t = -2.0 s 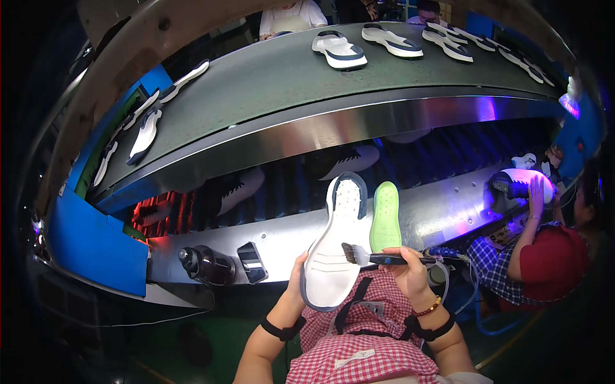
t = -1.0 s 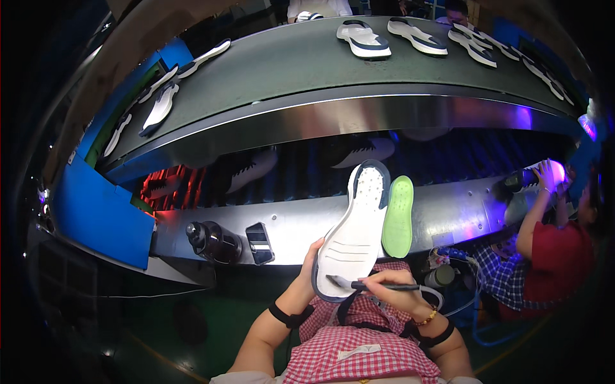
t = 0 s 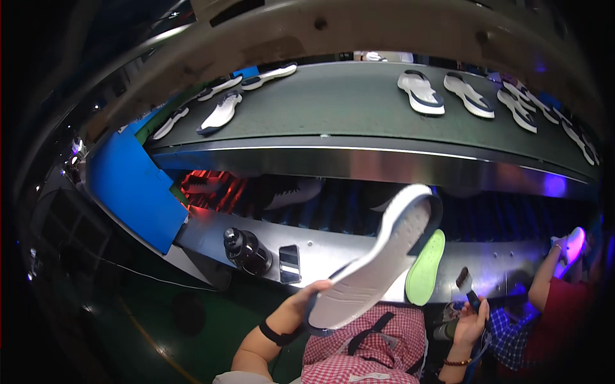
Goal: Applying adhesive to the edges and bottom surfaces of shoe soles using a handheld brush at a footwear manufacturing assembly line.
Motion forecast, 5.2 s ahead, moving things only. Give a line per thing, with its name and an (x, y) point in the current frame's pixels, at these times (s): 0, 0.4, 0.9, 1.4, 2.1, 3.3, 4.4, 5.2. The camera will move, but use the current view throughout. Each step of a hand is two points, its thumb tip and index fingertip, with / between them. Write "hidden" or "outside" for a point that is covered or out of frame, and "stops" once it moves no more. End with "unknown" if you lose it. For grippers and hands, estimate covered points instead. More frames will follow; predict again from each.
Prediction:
black-handled glue brush: (473, 298) (456, 291) (446, 295) (445, 296) (446, 299) (449, 301) (453, 305) (450, 299)
white and navy shoe sole: (377, 264) (280, 100) stops
left hand: (322, 282)/(346, 287) (315, 159)/(339, 148) outside/(464, 351) outside/(467, 353) outside/(474, 352) (429, 376)/(482, 338) (433, 136)/(418, 108) (435, 131)/(420, 101)
right hand: (488, 302)/(482, 297) (472, 294)/(466, 290) (463, 296)/(458, 292) (460, 296)/(456, 292) (462, 298)/(456, 294) (464, 303)/(459, 299) (464, 304)/(459, 300) (461, 300)/(455, 295)

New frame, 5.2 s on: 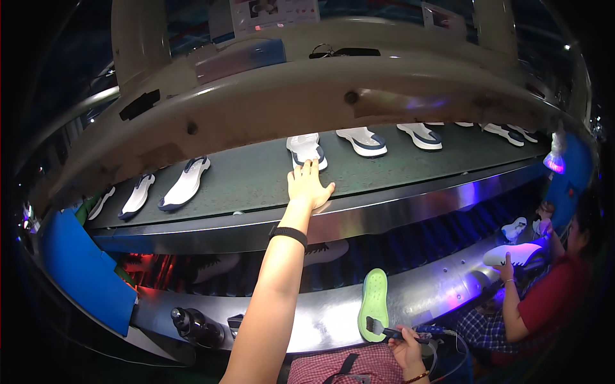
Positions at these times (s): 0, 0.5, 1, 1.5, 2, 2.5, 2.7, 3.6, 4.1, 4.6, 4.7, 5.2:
black-handled glue brush: (394, 333) (402, 336) (407, 331) (390, 332) (371, 324) (369, 312) (369, 308) (342, 322) (371, 329) (363, 344) (371, 350) (371, 356)
white and navy shoe sole: (306, 151) (319, 190) (296, 243) (324, 330) (342, 334) (344, 334) (345, 335) (336, 324) (336, 323) (338, 319) (333, 318) (298, 312)
left hand: (332, 185)/(314, 159) (325, 213)/(314, 213) (263, 299)/(308, 270) (290, 337)/(325, 317) (303, 331)/(342, 319) (307, 328)/(344, 317) (305, 328)/(346, 316) (305, 323)/(331, 311) (292, 325)/(328, 307) (295, 323)/(329, 302) (288, 322)/(328, 300) (263, 327)/(306, 296)
right hand: (406, 331)/(399, 328) (414, 332)/(401, 330) (408, 333)/(406, 325) (393, 336)/(391, 326) (370, 327)/(367, 321) (368, 314)/(365, 309) (366, 310)/(363, 303) (338, 325)/(336, 316) (365, 337)/(360, 328) (359, 351)/(353, 342) (364, 356)/(357, 347) (365, 365)/(358, 356)

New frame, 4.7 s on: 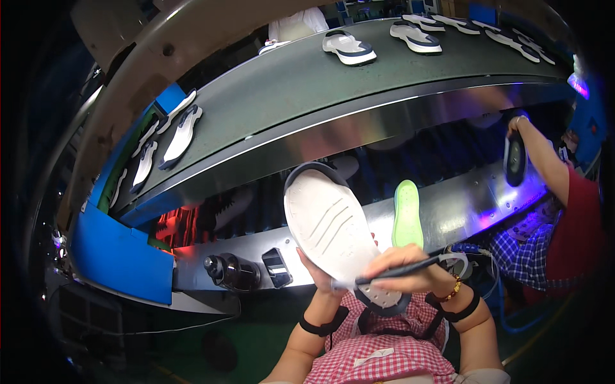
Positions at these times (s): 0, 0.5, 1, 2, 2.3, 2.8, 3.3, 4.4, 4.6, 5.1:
black-handled glue brush: (384, 275) (385, 282) (392, 271) (409, 267) (401, 287) (413, 284) (416, 292) (428, 262) (439, 273) (396, 253)
white and navy shoe sole: (341, 237) (302, 234) (294, 231) (301, 217) (339, 204) (385, 203) (399, 246) (373, 246) (359, 245) (366, 256)
left hand: (295, 247)/(338, 217) (269, 256)/(312, 214) (262, 259)/(300, 212) (258, 245)/(298, 202) (326, 260)/(353, 237) (341, 249)/(375, 242) (366, 257)/(385, 264) (308, 263)/(328, 266) (281, 238)/(328, 234) (326, 238)/(360, 223)
right hand: (377, 282)/(368, 272) (378, 294)/(369, 282) (389, 286)/(382, 274) (410, 277)/(403, 264) (394, 297)/(389, 284) (408, 294)/(396, 287) (426, 297)/(409, 295) (430, 271)/(422, 263) (434, 284)/(427, 275) (389, 258)/(386, 249)

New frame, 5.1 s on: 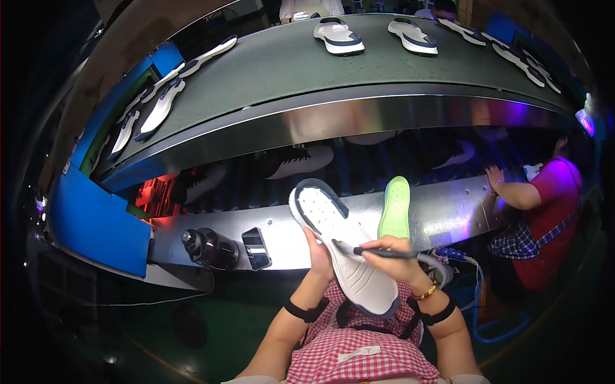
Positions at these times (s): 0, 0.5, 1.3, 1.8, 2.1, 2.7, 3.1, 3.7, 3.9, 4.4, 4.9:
black-handled glue brush: (375, 252) (368, 257) (394, 287) (393, 293) (401, 285) (402, 266) (378, 271) (392, 278) (403, 289) (405, 294) (421, 261)
white and navy shoe sole: (344, 250) (327, 247) (300, 235) (295, 237) (296, 231) (302, 186) (314, 194) (341, 180) (360, 172) (406, 213) (411, 219)
left hand: (304, 226)/(341, 215) (271, 235)/(314, 206) (236, 246)/(289, 193) (234, 256)/(283, 193) (235, 252)/(282, 188) (239, 211)/(277, 178) (287, 248)/(322, 207) (302, 236)/(347, 210) (309, 231)/(352, 213) (358, 228)/(379, 228) (383, 214)/(394, 227)
right hand: (367, 256)/(365, 247) (362, 265)/(356, 251) (386, 300)/(379, 289) (390, 297)/(384, 288) (399, 295)/(392, 283) (402, 269)/(397, 260) (372, 274)/(368, 265) (385, 289)/(380, 278) (398, 298)/(390, 289) (404, 303)/(397, 296) (425, 268)/(413, 267)

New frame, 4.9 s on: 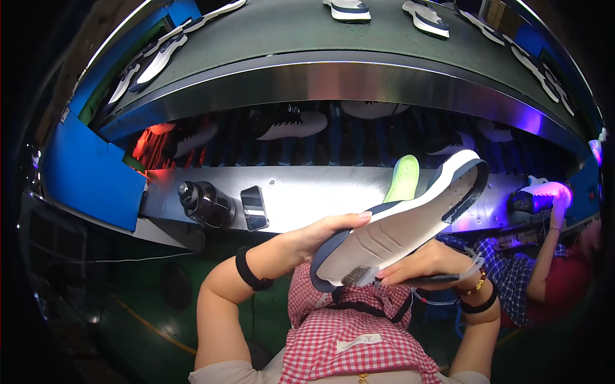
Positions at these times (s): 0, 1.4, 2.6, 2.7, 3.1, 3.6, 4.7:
black-handled glue brush: (399, 279) (454, 258) (407, 205) (390, 218) (353, 267) (444, 245) (442, 248)
white and navy shoe sole: (402, 226) (378, 249) (373, 221) (368, 221) (362, 209) (359, 210) (246, 21)
left hand: (369, 215)/(381, 228) (335, 248)/(345, 256) (333, 225)/(355, 229) (332, 226)/(356, 231) (324, 215)/(348, 219) (309, 220)/(357, 219) (274, 31)/(280, 37)
right hand: (401, 288)/(388, 284) (453, 265)/(442, 257) (395, 210)/(406, 192) (378, 225)/(390, 206) (347, 282)/(353, 263) (465, 252)/(454, 240) (461, 252)/(449, 242)

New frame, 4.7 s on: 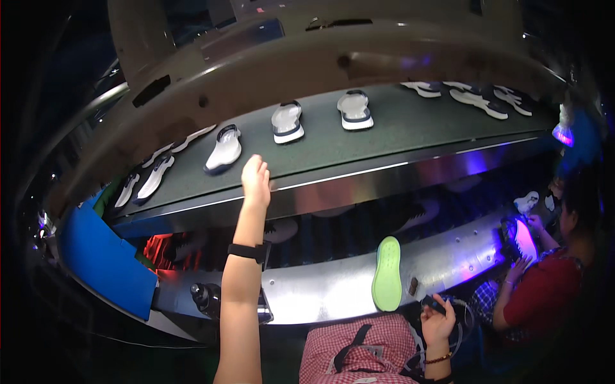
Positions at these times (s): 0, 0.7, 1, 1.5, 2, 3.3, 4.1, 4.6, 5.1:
black-handled glue brush: (430, 301) (425, 302) (424, 300) (416, 298) (419, 301) (422, 295) (413, 287) (384, 280) (357, 274)
white and navy shoe sole: (287, 123) (287, 123) (286, 127) (305, 127) (310, 120) (362, 170) (324, 290) (353, 295) (358, 290)
left hand: (243, 157)/(251, 158) (313, 160)/(280, 126) (305, 155)/(279, 126) (315, 148)/(304, 132) (333, 145)/(337, 124) (322, 206)/(333, 195) (293, 319)/(335, 295) (308, 290)/(350, 277) (319, 287)/(349, 274)
right hand: (450, 298)/(436, 294) (438, 299)/(425, 295) (438, 298)/(427, 295) (431, 299)/(421, 296) (433, 301)/(425, 300) (422, 298)/(421, 290) (414, 288)/(413, 280) (380, 284)/(376, 276) (351, 278)/(350, 269)

